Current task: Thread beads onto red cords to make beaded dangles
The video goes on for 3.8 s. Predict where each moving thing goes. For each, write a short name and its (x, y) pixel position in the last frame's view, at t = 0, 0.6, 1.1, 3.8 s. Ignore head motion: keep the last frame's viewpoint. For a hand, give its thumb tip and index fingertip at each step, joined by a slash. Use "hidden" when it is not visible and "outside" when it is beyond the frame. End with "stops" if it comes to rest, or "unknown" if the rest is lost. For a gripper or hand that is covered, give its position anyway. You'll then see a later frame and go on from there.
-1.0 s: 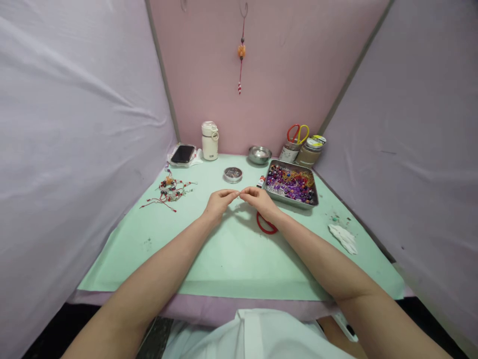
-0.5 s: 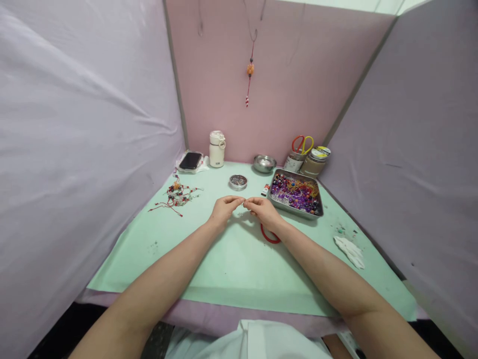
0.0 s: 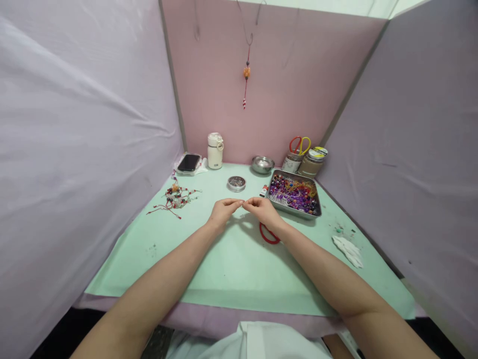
left hand: (245, 202)/(244, 202) (246, 204)/(246, 205) (243, 201)/(243, 202) (214, 190)/(215, 190)
right hand: (243, 204)/(245, 208) (244, 206)/(246, 211) (243, 206)/(243, 207) (285, 184)/(280, 177)

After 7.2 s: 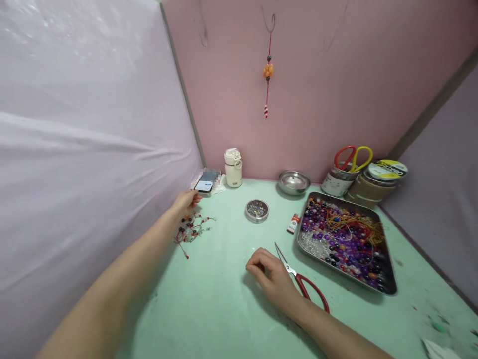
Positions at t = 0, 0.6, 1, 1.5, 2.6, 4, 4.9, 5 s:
thin clear thread with small clear beads: (252, 250) (268, 232) hidden hidden hidden hidden (273, 226) (273, 226)
left hand: (199, 188)/(199, 192) (242, 199)/(247, 198) (200, 184)/(202, 171) (202, 187)/(208, 177) (208, 179)/(213, 169) (214, 188)/(217, 181) (278, 225)/(280, 230) (277, 226)/(278, 230)
right hand: (251, 265)/(252, 274) (273, 225)/(275, 235) (243, 267)/(242, 274) (239, 281)/(237, 287) (239, 281)/(237, 287) (241, 270)/(241, 277) (276, 218)/(274, 224) (275, 218)/(274, 224)

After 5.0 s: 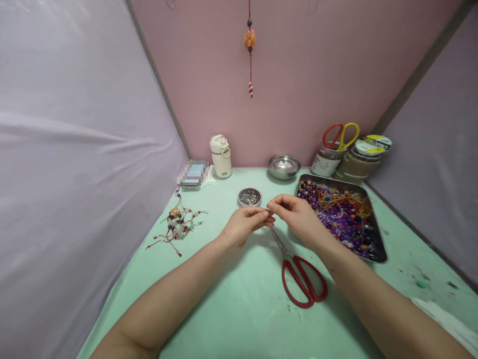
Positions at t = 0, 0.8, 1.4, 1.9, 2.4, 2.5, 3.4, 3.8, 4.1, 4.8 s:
thin clear thread with small clear beads: (267, 211) (268, 213) (259, 217) (257, 219) (256, 220) (258, 220) (266, 213) (265, 212) (265, 216) (268, 218)
left hand: (272, 211)/(273, 215) (269, 210)/(269, 214) (248, 196)/(247, 196) (248, 196)/(248, 195) (250, 197)/(249, 197) (252, 198)/(250, 199) (270, 211)/(269, 214) (268, 208)/(267, 212) stops
right hand: (269, 203)/(268, 209) (269, 204)/(269, 211) (261, 216)/(261, 215) (256, 223)/(259, 219) (256, 219)/(258, 220) (257, 218)/(258, 219) (268, 206)/(266, 209) (269, 205)/(268, 208) (275, 201)/(274, 205) (337, 211)/(334, 213)

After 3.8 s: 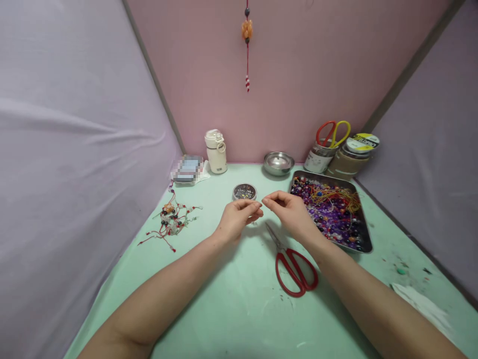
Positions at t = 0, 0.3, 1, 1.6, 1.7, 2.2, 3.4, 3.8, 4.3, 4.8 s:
left hand: (263, 201)/(262, 206) (264, 202)/(262, 206) (264, 203)/(261, 206) (263, 203)/(261, 204) (262, 202)/(261, 204) (260, 200)/(258, 202) (268, 209)/(267, 214) stops
right hand: (264, 199)/(263, 202) (270, 196)/(268, 199) (329, 205)/(325, 207) (314, 214)/(311, 215) (314, 213)/(310, 214) (311, 213)/(309, 214) (273, 199)/(273, 198) (271, 201)/(271, 197) stops

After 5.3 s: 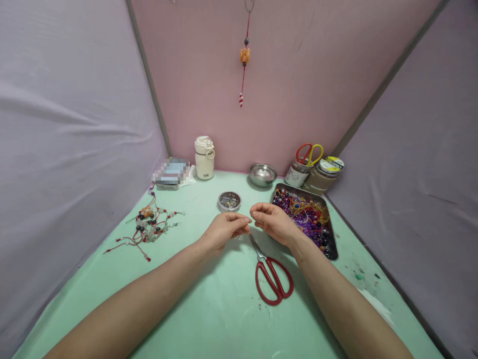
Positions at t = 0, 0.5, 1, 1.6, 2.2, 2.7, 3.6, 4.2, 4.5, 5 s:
right hand: (252, 213)/(252, 212) (256, 211)/(252, 208) (293, 221)/(290, 224) (286, 222)/(282, 224) (283, 221)/(281, 224) (263, 208)/(262, 207) (257, 211)/(256, 209) (256, 214)/(255, 209) stops

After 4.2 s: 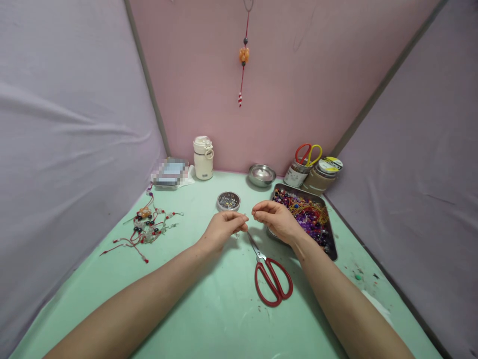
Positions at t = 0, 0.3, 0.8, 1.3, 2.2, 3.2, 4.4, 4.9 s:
right hand: (255, 214)/(254, 210) (255, 214)/(254, 210) (253, 216)/(252, 211) (252, 218)/(251, 210) (253, 210)/(251, 214) (250, 213)/(247, 215) (299, 220)/(297, 221) (287, 224)/(283, 226)

